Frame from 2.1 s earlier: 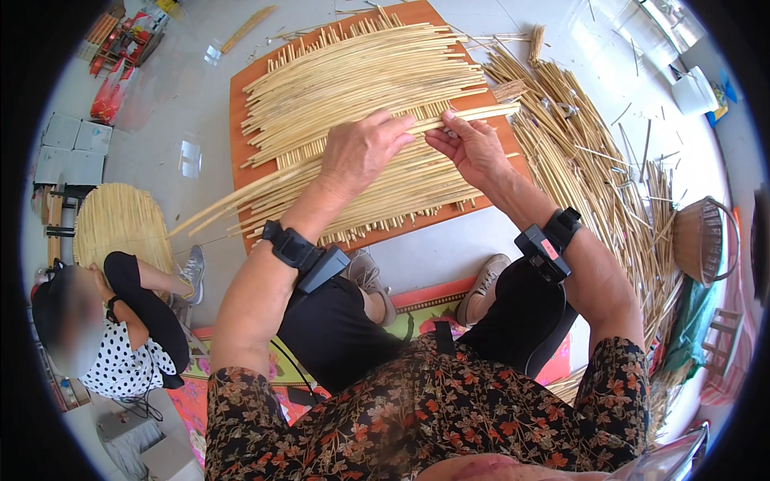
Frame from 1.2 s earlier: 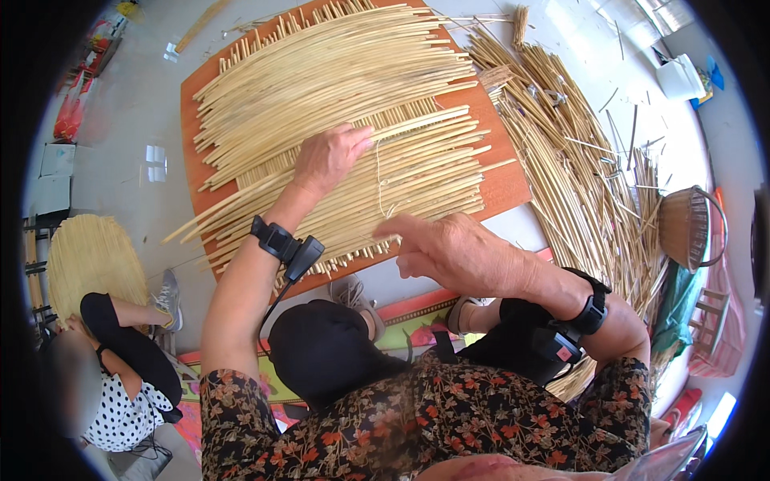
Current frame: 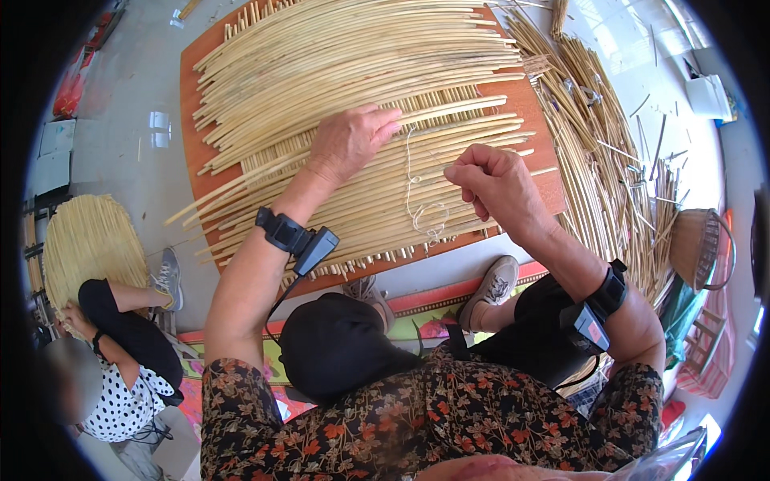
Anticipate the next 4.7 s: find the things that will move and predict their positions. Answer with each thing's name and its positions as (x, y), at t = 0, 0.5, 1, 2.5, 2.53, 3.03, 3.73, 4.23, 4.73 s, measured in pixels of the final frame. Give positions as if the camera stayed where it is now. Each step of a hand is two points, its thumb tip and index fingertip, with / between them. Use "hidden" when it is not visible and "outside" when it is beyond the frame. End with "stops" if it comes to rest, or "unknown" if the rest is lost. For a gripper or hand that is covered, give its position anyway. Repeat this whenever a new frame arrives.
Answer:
small bunch of long pale stalks: (334, 143) (345, 146) (360, 134) stops
white thread with needle: (414, 198) (415, 194) (416, 179) (423, 181) (423, 181) (424, 181) (427, 177) (427, 175) (430, 170)
left hand: (399, 127)/(396, 118) (404, 129)/(402, 117) (408, 124)/(408, 95) stops
right hand: (447, 171)/(454, 185) (445, 151)/(440, 154) (458, 159)/(442, 140) (463, 161)/(447, 141) (463, 161)/(447, 141) (462, 164)/(450, 146) stops

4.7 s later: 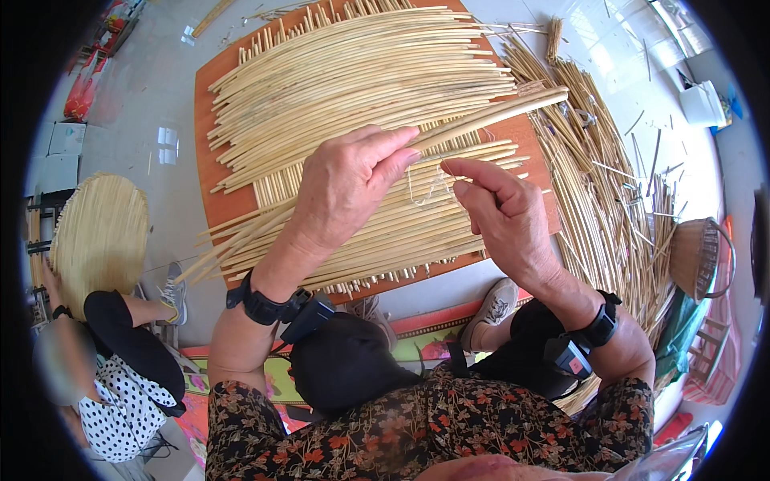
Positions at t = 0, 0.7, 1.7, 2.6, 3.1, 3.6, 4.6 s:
small bunch of long pale stalks: (365, 167) (366, 174) (363, 182) (377, 202) (355, 188) (356, 183) (372, 192)
white thread with needle: (425, 196) (427, 202) (445, 195) (473, 220) (439, 196) (440, 190) (452, 193)
left hand: (409, 158)/(410, 131) (419, 162)/(415, 137) (444, 154)/(427, 125) (453, 188)/(453, 156) (431, 153)/(425, 123) (428, 146)/(416, 115) (448, 156)/(421, 159)
right hand: (457, 189)/(446, 172) (457, 183)/(445, 173) (490, 135)/(462, 146) (505, 127)/(485, 137) (454, 171)/(456, 177) (463, 163)/(454, 163) (481, 166)/(469, 172)

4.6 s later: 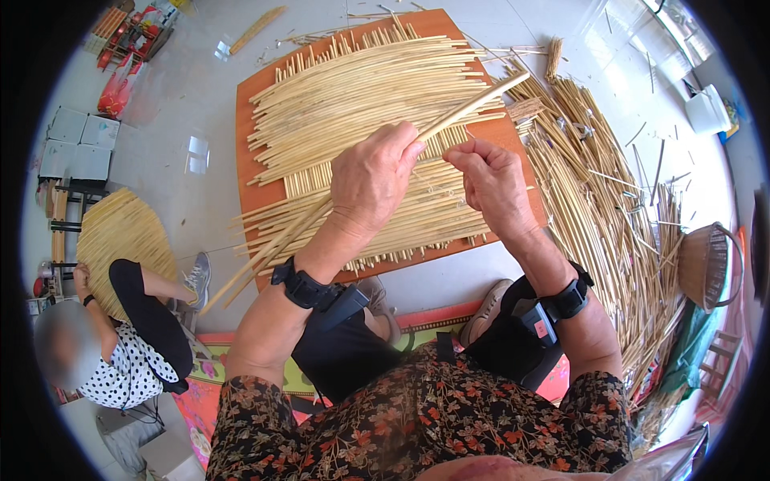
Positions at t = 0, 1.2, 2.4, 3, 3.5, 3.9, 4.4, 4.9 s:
small bunch of long pale stalks: (368, 170) (364, 154) (369, 159) (368, 162) (372, 166) (375, 169) (378, 170) (385, 177)
left hand: (423, 144)/(404, 147) (407, 127)/(398, 128) (411, 139)/(404, 135) (413, 142)/(402, 136) (422, 144)/(403, 144) (423, 146)/(407, 146) (427, 150)/(412, 146) (435, 157)/(419, 153)

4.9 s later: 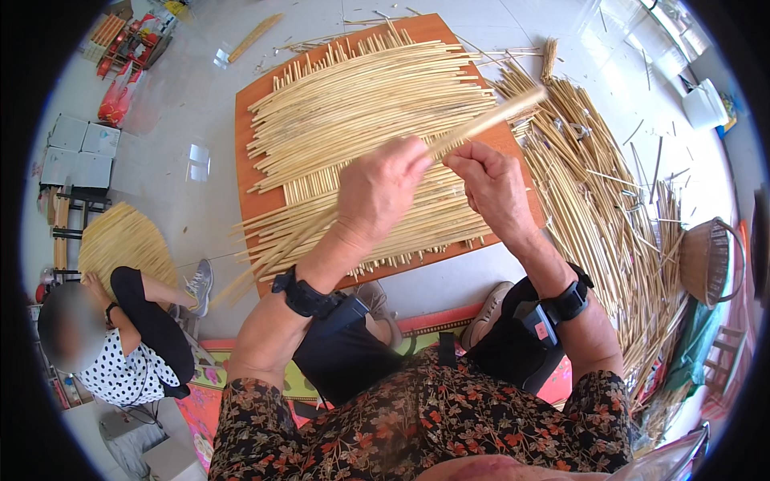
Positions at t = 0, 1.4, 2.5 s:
small bunch of long pale stalks: (380, 183) (383, 178) (350, 167)
white thread with needle: hidden (439, 130) (414, 110)
left hand: (429, 161)/(413, 158) (431, 159)/(428, 151) (420, 160)/(410, 153)
right hand: (451, 160)/(448, 166) (452, 127)/(448, 139) (398, 47)/(405, 56)

